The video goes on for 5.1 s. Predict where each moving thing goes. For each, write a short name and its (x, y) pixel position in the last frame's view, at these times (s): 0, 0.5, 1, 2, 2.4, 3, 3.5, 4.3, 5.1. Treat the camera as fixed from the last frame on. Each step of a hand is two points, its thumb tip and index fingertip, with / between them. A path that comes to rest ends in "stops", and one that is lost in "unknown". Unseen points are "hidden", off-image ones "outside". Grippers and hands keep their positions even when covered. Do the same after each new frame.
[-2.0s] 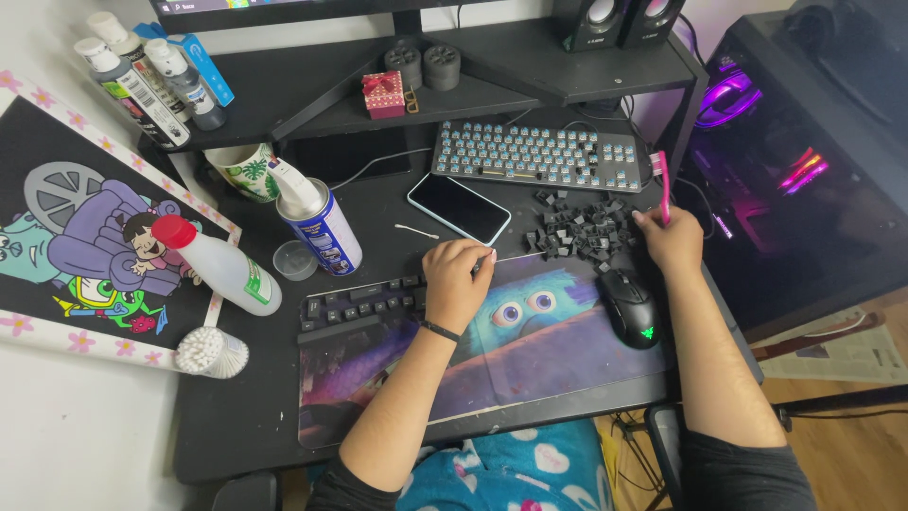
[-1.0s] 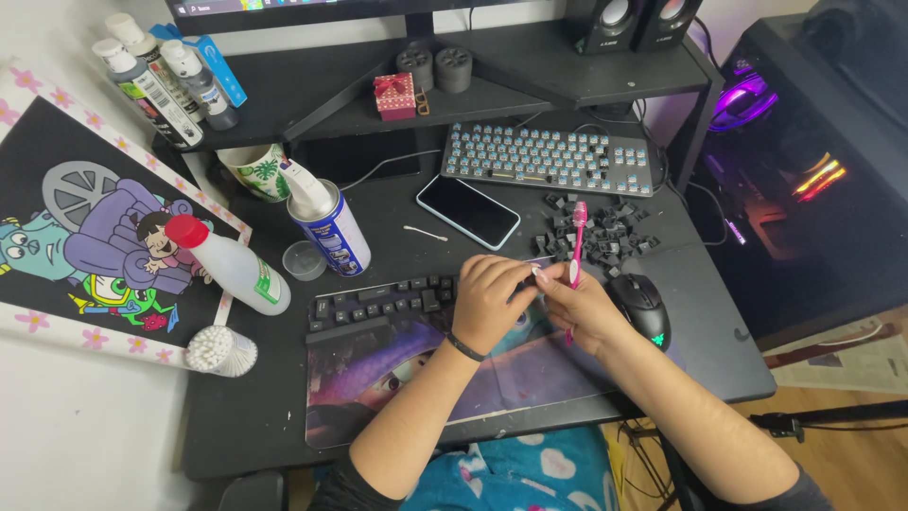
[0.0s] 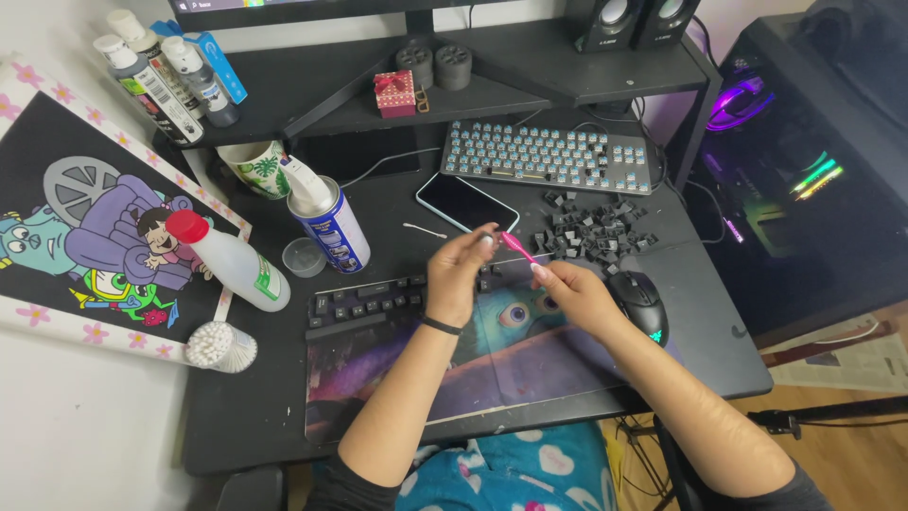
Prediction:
pink toothbrush: (538, 267) (541, 264) (533, 271) (542, 261) (544, 255) (545, 255) (601, 221) (614, 215) (588, 225)
black keycap: (494, 238) (494, 238) (493, 242) (497, 235) (474, 232) (478, 231) (499, 279) stops
left hand: (491, 239)/(489, 224) (495, 243)/(488, 224) (500, 246)/(496, 229) (497, 242)/(492, 225) (475, 228)/(473, 220) (480, 232)/(474, 218) (504, 290)/(507, 273) (498, 293)/(502, 275) (503, 290)/(507, 282)
right hand: (536, 270)/(533, 287) (540, 266)/(536, 284) (530, 275)/(528, 296) (540, 263)/(530, 282) (545, 258)/(533, 282) (547, 254)/(534, 281) (604, 220)/(576, 247) (591, 231)/(600, 218) (582, 241)/(587, 226)

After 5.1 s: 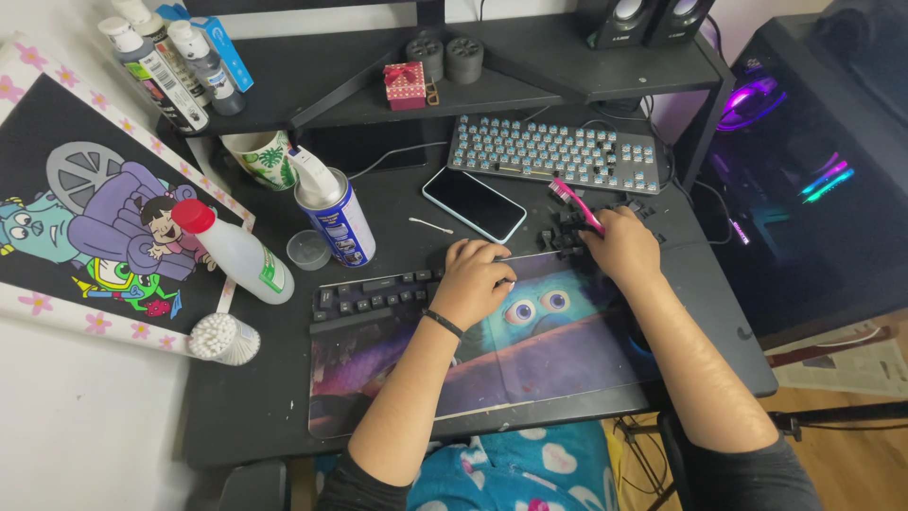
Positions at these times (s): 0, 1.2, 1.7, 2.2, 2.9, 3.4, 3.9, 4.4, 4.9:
pink toothbrush: (594, 223) (583, 257) (557, 296) (561, 318) (556, 362) (565, 346) (562, 352) (555, 340) (553, 333)
black keycap: hidden (538, 262) (521, 268) (523, 292) (487, 345) (508, 326) (498, 334) (489, 324) (486, 316)
left hand: (508, 287)/(512, 279) (546, 271)/(541, 251) (523, 278)/(524, 254) (525, 305)/(526, 280) (485, 358)/(486, 333) (505, 337)/(504, 314) (498, 346)/(497, 323) (491, 338)/(486, 316) (491, 325)/(486, 304)
right hand: (588, 239)/(593, 224) (554, 264)/(548, 260) (553, 300)/(542, 313) (557, 321)/(557, 332) (549, 369)/(572, 379) (559, 350)/(578, 367) (557, 357)/(573, 370) (552, 346)/(565, 359) (554, 343)/(550, 347)

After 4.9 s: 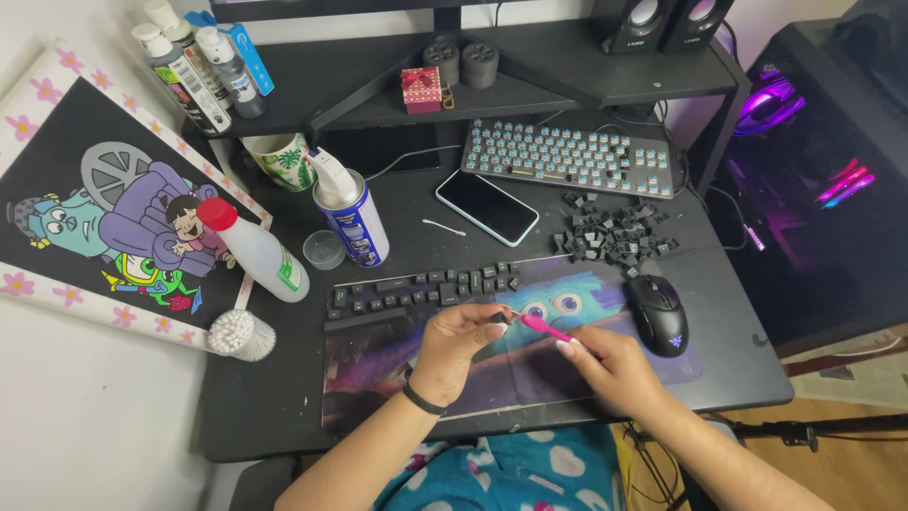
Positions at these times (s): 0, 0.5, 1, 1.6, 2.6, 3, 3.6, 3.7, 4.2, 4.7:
pink toothbrush: (566, 338) (564, 338) (559, 343) (570, 335) (561, 347) (586, 284) (541, 259) (540, 258) (539, 260) (585, 237)
black keycap: (499, 319) (489, 304) (501, 330) (512, 338) (521, 354) (558, 293) (525, 266) stops
left hand: (504, 328)/(500, 307) (495, 310)/(488, 292) (516, 340)/(510, 304) (522, 350)/(515, 307) (539, 375)/(530, 323) (523, 350)/(521, 344) (521, 351)/(515, 348) (521, 352)/(516, 349) (523, 357)/(517, 354) (522, 360)/(517, 356)
right hand: (567, 348)/(563, 351) (565, 348)/(561, 347) (557, 352)/(559, 343) (563, 345)/(561, 340) (529, 356)/(533, 341) (555, 295)/(566, 286) (529, 273)/(540, 265) (530, 272)/(541, 265) (527, 273)/(531, 262) (566, 254)/(576, 237)

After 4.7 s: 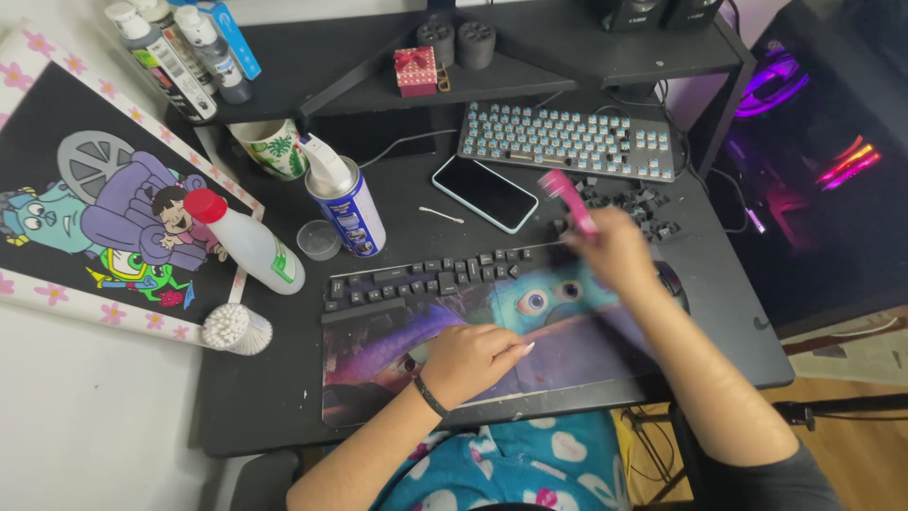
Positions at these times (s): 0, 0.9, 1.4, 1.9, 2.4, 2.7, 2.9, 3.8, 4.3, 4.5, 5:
pink toothbrush: (585, 223) (594, 228) (591, 227) (567, 262) (537, 308) (532, 314) (522, 301) (516, 320) (517, 323) (520, 321) (540, 308)
black keycap: hidden hidden hidden (540, 279) (505, 305) (494, 307) (476, 281) (465, 284) (467, 284) (479, 292) (472, 279)
left hand: (523, 349)/(518, 346) (524, 351)/(516, 349) (523, 353)/(516, 349) (518, 321)/(520, 308) (497, 303)/(503, 304) (486, 293)/(493, 290) (471, 280)/(476, 270) (453, 280)/(469, 269) (457, 281)/(469, 269) (468, 290)/(477, 275) (463, 279)/(467, 265)
right hand: (566, 240)/(576, 223) (592, 253)/(593, 242) (592, 251)/(595, 241) (547, 279)/(547, 268) (508, 314)/(511, 304) (501, 319)/(499, 295) (520, 306)/(505, 293) (524, 329)/(521, 344) (524, 330)/(523, 346) (525, 327)/(524, 345) (542, 313)/(543, 337)

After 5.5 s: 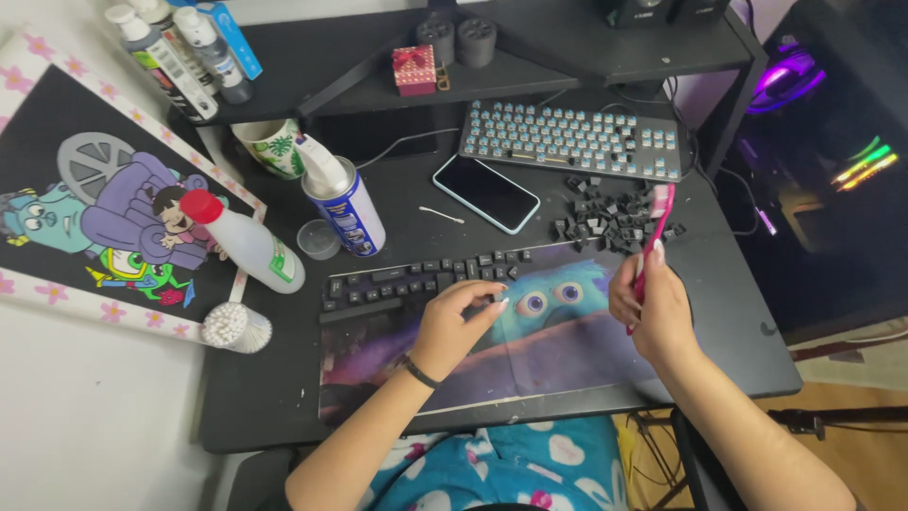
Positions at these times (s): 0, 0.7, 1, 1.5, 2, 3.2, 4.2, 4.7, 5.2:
pink toothbrush: (653, 248) (676, 242) (678, 240) (669, 240) (583, 267) (578, 286) stops
black keycap: (498, 297) (529, 255) hidden hidden hidden hidden hidden hidden hidden
black keycap: hidden hidden hidden (557, 234) (545, 251) (523, 262) (520, 263) (516, 249) (525, 262)
left hand: (503, 304)/(503, 285) (535, 274)/(537, 260) (553, 260)/(553, 235) (558, 246)/(553, 231) (549, 260)/(544, 241) (533, 273)/(519, 226) (534, 270)/(532, 242) (526, 259)/(521, 237) (539, 268)/(531, 242)
right hand: (657, 247)/(621, 280) (694, 236)/(648, 263) (696, 237)/(648, 259) (681, 236)/(636, 263) (582, 274)/(573, 298) (576, 293)/(578, 287) (575, 294)/(578, 287) (577, 293)/(576, 289) (570, 291)/(561, 297)

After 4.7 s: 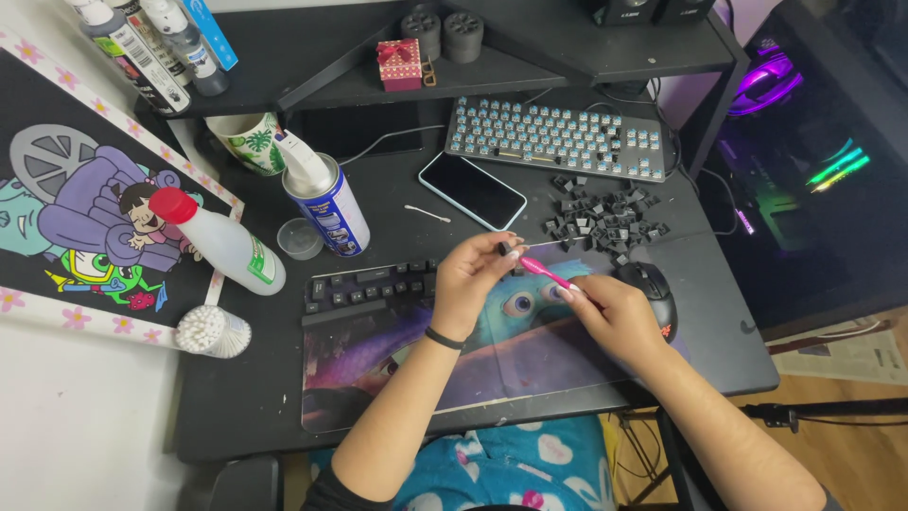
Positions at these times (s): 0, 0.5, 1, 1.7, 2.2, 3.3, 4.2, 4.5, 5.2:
pink toothbrush: (567, 285) (562, 286) (569, 282) (590, 262) (594, 257) (606, 250) (609, 245) (608, 243) (548, 307)
black keycap: (505, 248) (515, 262) (520, 264) (476, 234) (482, 236) (533, 255) hidden hidden hidden
black keycap: hidden hidden hidden hidden hidden hidden hidden (553, 224) (503, 276)
left hand: (515, 258)/(510, 236) (529, 268)/(521, 241) (533, 271)/(522, 243) (486, 237)/(472, 226) (492, 242)/(476, 224) (536, 264)/(540, 238) (556, 235)/(551, 222) (556, 224)/(545, 221) (495, 278)/(504, 260)
right hand: (566, 293)/(565, 289) (559, 291)/(550, 297) (568, 290)/(565, 293) (587, 265)/(575, 280) (594, 263)/(578, 280) (605, 255)/(583, 273) (610, 251)/(588, 269) (608, 250)/(587, 268) (549, 313)/(541, 317)

